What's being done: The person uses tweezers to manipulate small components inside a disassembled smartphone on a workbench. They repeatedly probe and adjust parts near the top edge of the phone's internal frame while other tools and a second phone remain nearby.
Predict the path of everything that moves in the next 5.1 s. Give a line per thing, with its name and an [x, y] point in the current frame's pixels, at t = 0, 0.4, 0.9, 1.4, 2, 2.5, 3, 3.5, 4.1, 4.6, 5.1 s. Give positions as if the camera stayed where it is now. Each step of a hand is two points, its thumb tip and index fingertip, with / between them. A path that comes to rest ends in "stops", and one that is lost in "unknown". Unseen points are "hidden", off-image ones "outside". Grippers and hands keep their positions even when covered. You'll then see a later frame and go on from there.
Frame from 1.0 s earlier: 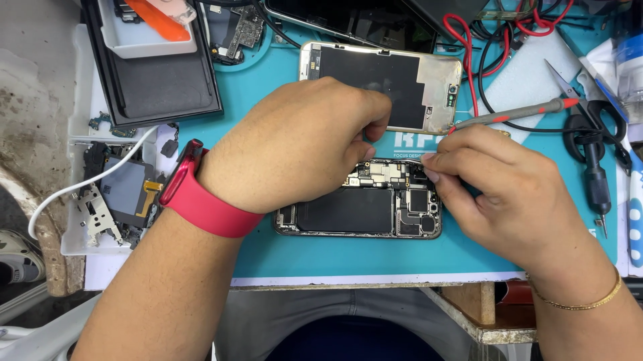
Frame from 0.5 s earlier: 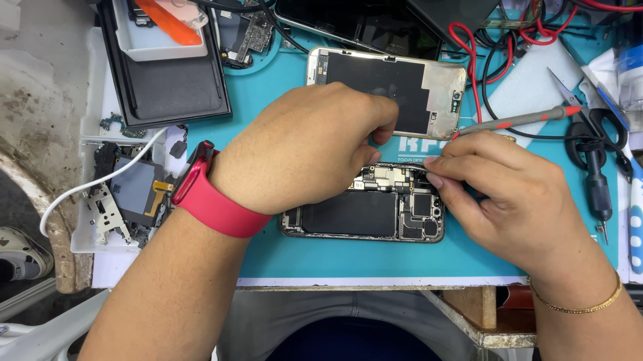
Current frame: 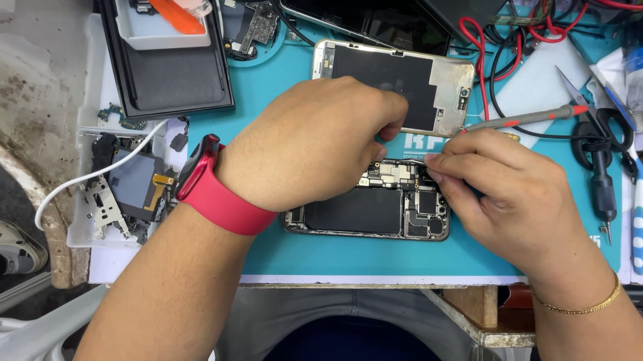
curved metal tweezers: [450, 171] [461, 167] [494, 154] [501, 154] [497, 150] [500, 150] [503, 148] [496, 157] [494, 171] [485, 174] [496, 174]
left hand: [366, 146]/[374, 144] [363, 144]/[376, 145] [403, 157]/[407, 156] [374, 151]/[420, 151] [397, 165]/[419, 152] [356, 157]/[414, 152] [380, 132]/[426, 131] [392, 100]/[426, 82] [394, 140]/[391, 130] [381, 145]/[384, 140] [381, 146]/[384, 137]
right hand: [432, 168]/[429, 168] [439, 162]/[435, 161] [468, 145]/[462, 137] [476, 145]/[472, 140] [475, 145]/[471, 140] [477, 145]/[472, 140] [484, 141]/[479, 138] [474, 154]/[470, 140] [474, 171]/[476, 171] [474, 169]/[466, 173] [486, 170]/[478, 175]

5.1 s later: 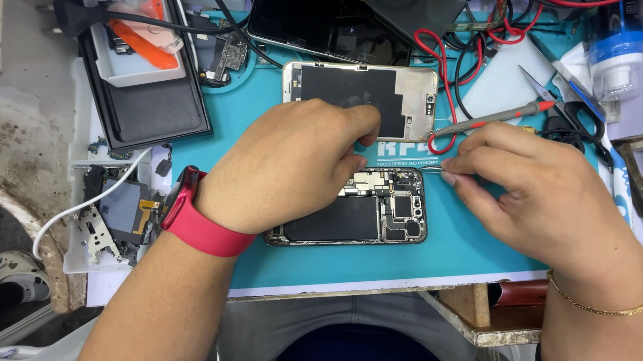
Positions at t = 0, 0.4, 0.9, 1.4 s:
curved metal tweezers: [468, 174] [473, 165] [446, 176] [436, 175]
right hand: [458, 171]/[451, 176] [453, 163]/[453, 165] [435, 172]/[424, 169] [423, 170]/[415, 170]

